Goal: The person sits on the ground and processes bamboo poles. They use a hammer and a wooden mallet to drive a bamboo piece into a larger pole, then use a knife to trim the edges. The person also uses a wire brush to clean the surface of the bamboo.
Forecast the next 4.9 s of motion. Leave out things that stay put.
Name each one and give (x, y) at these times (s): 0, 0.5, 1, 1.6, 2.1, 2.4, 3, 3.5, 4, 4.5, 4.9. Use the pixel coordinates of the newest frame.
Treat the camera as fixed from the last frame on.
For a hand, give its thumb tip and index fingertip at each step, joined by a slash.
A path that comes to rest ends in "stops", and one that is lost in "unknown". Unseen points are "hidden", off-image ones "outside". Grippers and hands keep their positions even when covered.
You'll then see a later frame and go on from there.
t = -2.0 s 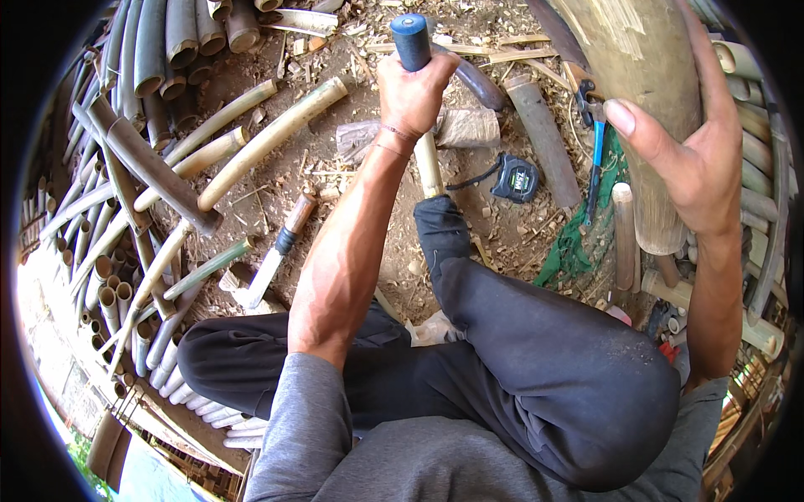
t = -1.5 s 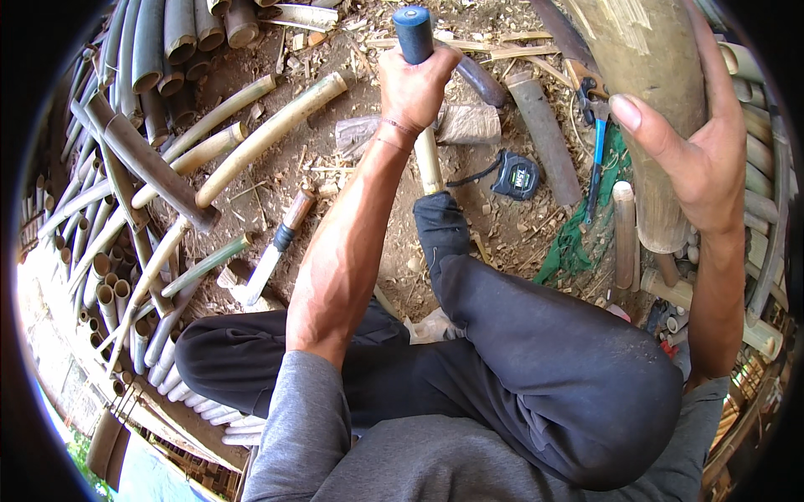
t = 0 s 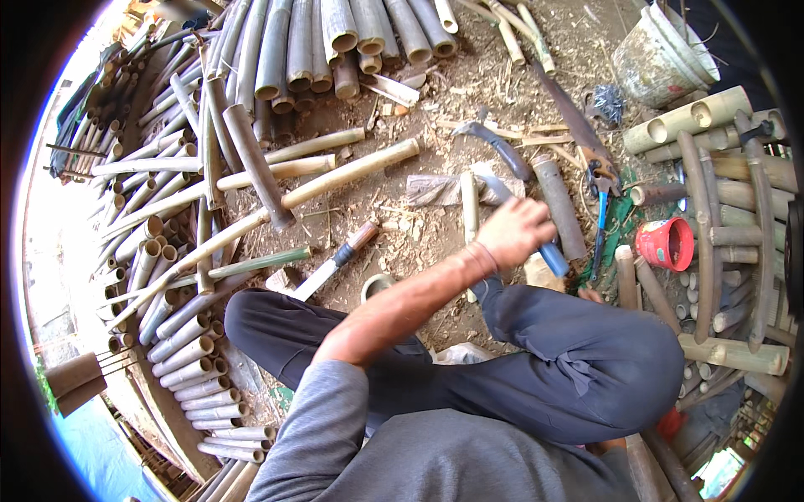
blue-handled chisel: (525, 226) (565, 183) (574, 213) stops
short thin bamboo piece: (470, 220) (470, 220) (476, 231) (451, 255) (480, 215) (487, 208) (471, 156) (466, 223) (460, 239) (465, 241) (466, 235)
T-shaped bamboo pole assembly: (265, 182) (265, 182) (265, 182) (265, 182) (265, 182) (254, 183) (309, 213) (243, 208) (246, 224) stops
left hand: (536, 240)/(540, 233) (514, 221)/(488, 185) (482, 235)/(482, 229) (470, 262)/(455, 238) (360, 207)/(333, 193) (272, 182)/(240, 190) (326, 218)/(300, 203) (251, 192)/(242, 192) (467, 230)/(452, 226) (467, 240)/(458, 235) (471, 238)/(463, 234)
right hand: (586, 295)/(587, 281) (565, 210)/(572, 186) (479, 195)/(484, 175) (484, 219)/(480, 183) (488, 244)/(487, 239) (501, 234)/(492, 229) (480, 191)/(478, 172) (458, 243)/(474, 233) (507, 218)/(519, 207) (624, 112)/(643, 104) (619, 106)/(619, 109)

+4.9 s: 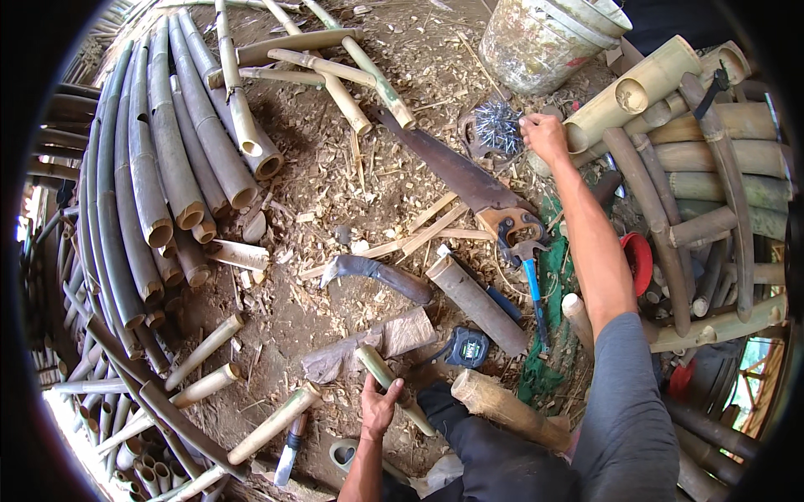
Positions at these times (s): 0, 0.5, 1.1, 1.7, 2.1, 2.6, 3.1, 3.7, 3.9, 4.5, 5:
blue-handled claw hammer: (534, 285) (534, 285) (534, 285) (534, 285) (534, 285) (534, 285) (534, 285) (547, 270) (534, 282) (430, 386) (416, 383)
small nail: hidden hidden hidden (571, 159) (437, 347) (480, 346) (438, 376) hidden hidden hidden hidden
left hand: (401, 380)/(392, 373) (405, 380)/(394, 371) (405, 381)/(396, 373) (407, 373)/(392, 369) (408, 380)/(383, 370) (395, 351)/(377, 342) (403, 370)/(383, 358) (382, 356)/(383, 353) (369, 358)/(373, 356) (371, 351)/(379, 350) (371, 347)/(376, 348)
right hand: (519, 120)/(520, 122) (525, 121)/(523, 119) (522, 104)/(526, 107) (580, 153)/(565, 157) (435, 354)/(436, 348) (482, 340)/(479, 339) (437, 371)/(437, 369) (546, 272)/(553, 268) (528, 287)/(532, 273) (453, 381)/(428, 372) (440, 380)/(413, 373)

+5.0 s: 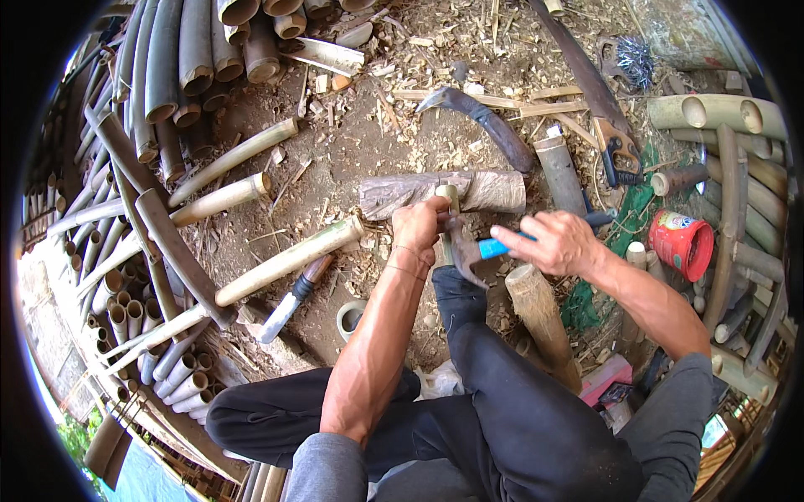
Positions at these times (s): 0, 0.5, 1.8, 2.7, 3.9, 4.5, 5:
short thin bamboo piece: (448, 232) (448, 232) (448, 232) (448, 232) (463, 262) (594, 265) (557, 282)
T-shaped bamboo pole assembly: (190, 270) (190, 270) (190, 270) (186, 325) (270, 142) (451, 129) (400, 115)
blue-handled claw hammer: (500, 246) (498, 258) (559, 266) hidden (601, 296) stops
left hand: (444, 197)/(446, 202) (445, 197)/(446, 203) (354, 185)/(342, 191) (198, 327)/(152, 316) (322, 210)/(263, 63) (478, 169)/(454, 94) (449, 121)/(423, 70)
right hand: (515, 258)/(494, 236) (511, 263)/(492, 237) (566, 274)/(562, 250) (450, 219)/(468, 197) (451, 245)/(467, 217) (560, 236)/(578, 208) (542, 255)/(562, 221)

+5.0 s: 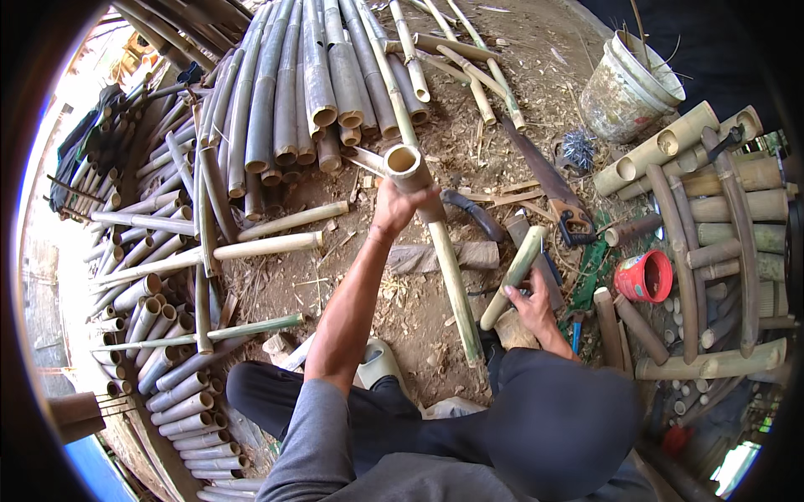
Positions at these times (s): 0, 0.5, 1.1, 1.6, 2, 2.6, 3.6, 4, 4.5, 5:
short thin bamboo piece: (514, 277) (503, 239) (447, 266) (435, 266) (438, 267) (444, 268) (458, 244) (465, 238) (454, 243) (441, 265)
T-shaped bamboo pole assembly: (418, 192) (430, 177) (437, 197) (442, 199) (439, 199) (457, 196) (471, 197) (473, 199) (470, 199) (452, 211)
left hand: (445, 194)/(431, 167) (445, 181)/(431, 149) (451, 220)/(439, 170) (461, 242)/(425, 177) (466, 235)/(427, 182) (474, 224)/(433, 176) (495, 233)/(453, 173) (497, 244)/(454, 172) (489, 240)/(446, 176) (468, 239)/(434, 184)
right hand: (515, 286)/(529, 263) (500, 253)/(505, 221) (453, 281)/(459, 249) (445, 276)/(454, 246) (448, 277)/(454, 248) (454, 301)/(463, 286) (474, 307)/(479, 292) (477, 307)/(482, 295) (467, 307)/(474, 290) (458, 309)/(465, 294)

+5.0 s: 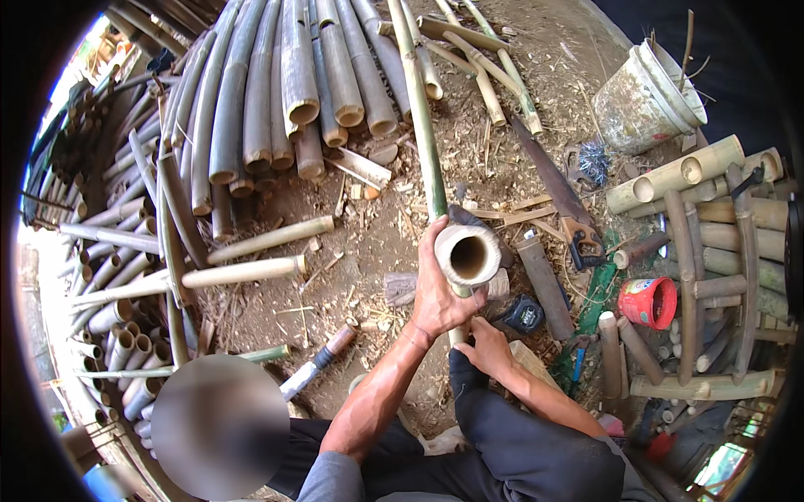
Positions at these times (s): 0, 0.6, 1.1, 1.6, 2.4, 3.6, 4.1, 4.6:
short thin bamboo piece: (460, 329) (471, 316) (464, 305) (455, 301) (452, 305) (461, 316) stops
T-shaped bamboo pole assembly: (465, 248) (473, 236) (456, 213) (438, 239) (429, 244) (469, 248) (460, 243) (451, 239)
blue-handled claw hammer: (578, 364) (578, 364) (578, 364) (578, 364) (602, 369) (479, 319) (480, 320) (501, 313)
left hand: (485, 287)/(448, 219) (489, 278)/(449, 215) (480, 260)/(442, 206) (468, 280)/(444, 239) (460, 284)/(433, 232) (480, 288)/(451, 220) (475, 286)/(444, 222) (473, 284)/(450, 226)
right hand: (459, 345)/(467, 328) (483, 331)/(492, 306) (557, 373)/(566, 366) (553, 377)/(561, 370) (592, 373)/(600, 362) (444, 327)/(465, 316) (448, 331)/(465, 314) (472, 334)/(484, 319)

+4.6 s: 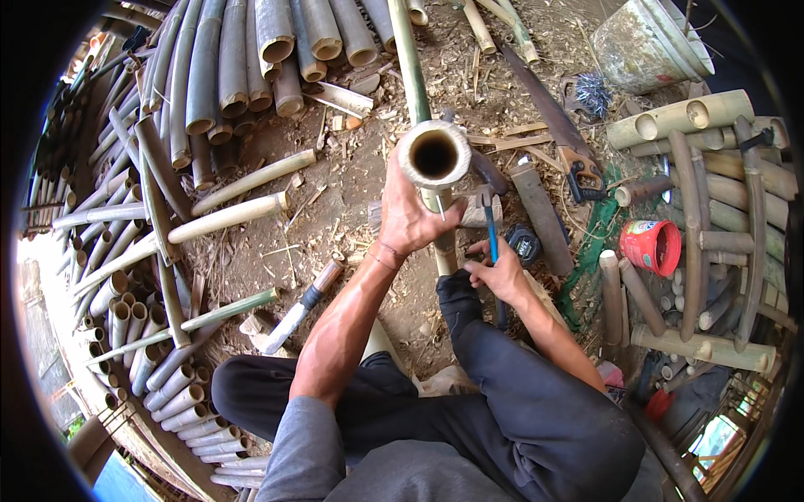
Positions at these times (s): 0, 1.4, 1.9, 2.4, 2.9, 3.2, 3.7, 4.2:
short thin bamboo piece: (442, 236) (428, 229) (422, 228) (406, 247) (434, 228) (436, 240) (482, 205) (498, 201)
T-shaped bamboo pole assembly: (432, 158) (399, 167) (390, 171) (373, 189) (408, 168) (420, 168) (466, 160) (479, 156)
blue-handled claw hammer: (492, 242) (489, 256) (509, 256) (509, 256) (503, 262) (519, 254) (570, 221) (537, 208)
left hand: (458, 207)/(431, 145) (430, 206)/(393, 146) (419, 212)/(368, 148) (400, 227)/(352, 177) (445, 208)/(401, 140) (457, 207)/(430, 148) (507, 203)/(457, 133) (513, 200)/(474, 130)
right hand: (463, 265)/(475, 250) (470, 273)/(478, 264) (447, 286)/(456, 265) (435, 286)/(455, 270) (489, 275)/(509, 265) (517, 261)/(529, 255) (522, 236)/(565, 192) (496, 184)/(536, 148)

